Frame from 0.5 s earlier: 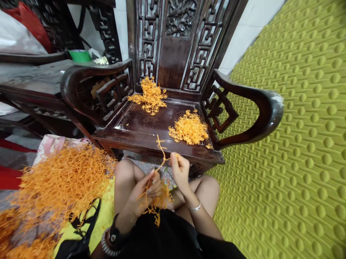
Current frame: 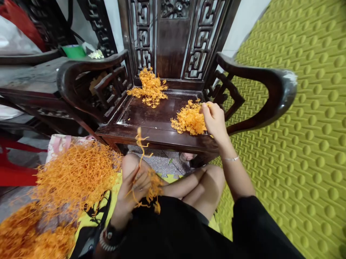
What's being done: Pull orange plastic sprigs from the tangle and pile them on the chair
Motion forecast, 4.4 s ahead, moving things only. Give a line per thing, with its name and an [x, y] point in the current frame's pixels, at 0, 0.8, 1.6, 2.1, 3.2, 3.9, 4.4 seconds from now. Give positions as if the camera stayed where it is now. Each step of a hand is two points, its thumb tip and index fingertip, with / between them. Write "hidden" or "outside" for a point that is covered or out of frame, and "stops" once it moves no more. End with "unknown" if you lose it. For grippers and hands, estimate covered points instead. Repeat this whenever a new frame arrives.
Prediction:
orange plastic sprig: [147, 176] [148, 172] [167, 170] [166, 187] [155, 161] [166, 166] [166, 164]
left hand: [142, 167]/[134, 179] [137, 152]/[138, 154] [134, 161]/[129, 151] [160, 180]/[159, 178] [163, 176]/[164, 186] [168, 178]/[167, 191] [164, 176]/[170, 186]
right hand: [206, 104]/[203, 113] [155, 178]/[147, 167] [172, 160]/[174, 164] [171, 159]/[169, 172] [158, 158]/[159, 158] [171, 157]/[173, 150] [174, 151]/[174, 152]

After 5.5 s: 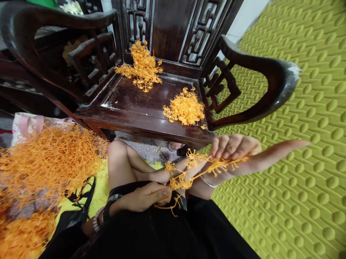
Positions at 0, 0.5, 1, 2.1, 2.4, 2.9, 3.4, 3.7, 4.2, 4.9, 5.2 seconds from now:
orange plastic sprig: [197, 170] [216, 194] [250, 128] [157, 135] [147, 148] [151, 143] [150, 150] [148, 156] [156, 151] [173, 186] [183, 188]
left hand: [170, 189]/[160, 202] [165, 198]/[152, 215] [150, 181]/[143, 197] unknown

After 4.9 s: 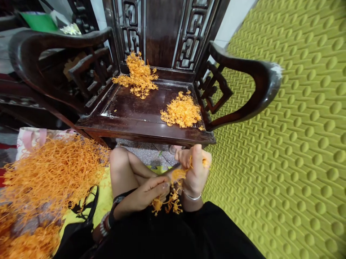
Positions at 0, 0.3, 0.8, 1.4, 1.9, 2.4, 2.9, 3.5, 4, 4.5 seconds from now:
orange plastic sprig: [173, 189] [181, 189] [208, 201] [161, 177] [155, 163] [145, 155] [152, 158] [145, 175] [153, 160] [148, 173]
left hand: [169, 183]/[168, 192] [169, 184]/[161, 195] [185, 193]/[174, 204] [156, 166]/[151, 180] [160, 157]/[165, 154] unknown
right hand: [199, 143]/[188, 167] [230, 141]/[205, 170] [286, 158]/[240, 190] [210, 104]/[214, 122] [176, 106]/[184, 102] [147, 157]/[143, 141] [162, 143]/[157, 133] [257, 132]/[247, 147] [154, 147]/[149, 158] [186, 137]/[179, 152]

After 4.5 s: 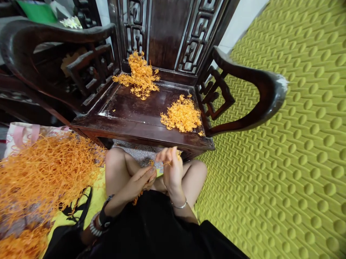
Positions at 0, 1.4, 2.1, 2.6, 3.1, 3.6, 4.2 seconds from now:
orange plastic sprig: [145, 180] [135, 157] [146, 165] [145, 168] [142, 174] [89, 146] [140, 148]
right hand: [186, 144]/[178, 159] [138, 165]/[138, 147] [155, 154]/[154, 157] [153, 159]/[148, 160] [147, 166]/[150, 174] [183, 163]/[177, 170] [190, 119]/[192, 116]

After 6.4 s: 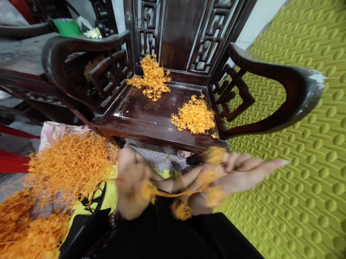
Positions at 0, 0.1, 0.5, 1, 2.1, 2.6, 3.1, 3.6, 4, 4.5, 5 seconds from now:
orange plastic sprig: [181, 191] [116, 198] [141, 181] [117, 176] [124, 171] [104, 173] [125, 171] [137, 164] [164, 143] [156, 154] [166, 159]

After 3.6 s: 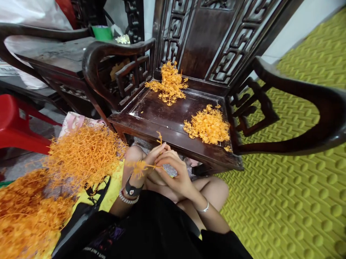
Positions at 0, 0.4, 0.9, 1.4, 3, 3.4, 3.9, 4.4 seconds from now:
orange plastic sprig: [146, 164] [175, 148] [165, 157] [175, 164] [143, 157] [118, 137] hidden hidden
left hand: [163, 152]/[165, 150] [157, 149]/[150, 141] [176, 161]/[182, 156] unknown
right hand: [158, 168]/[157, 168] [186, 155]/[183, 156] [174, 163]/[172, 165] [168, 162]/[170, 154] [236, 112]/[229, 129] [210, 120]/[215, 118] [183, 107]/[185, 109] [175, 95]/[178, 90]

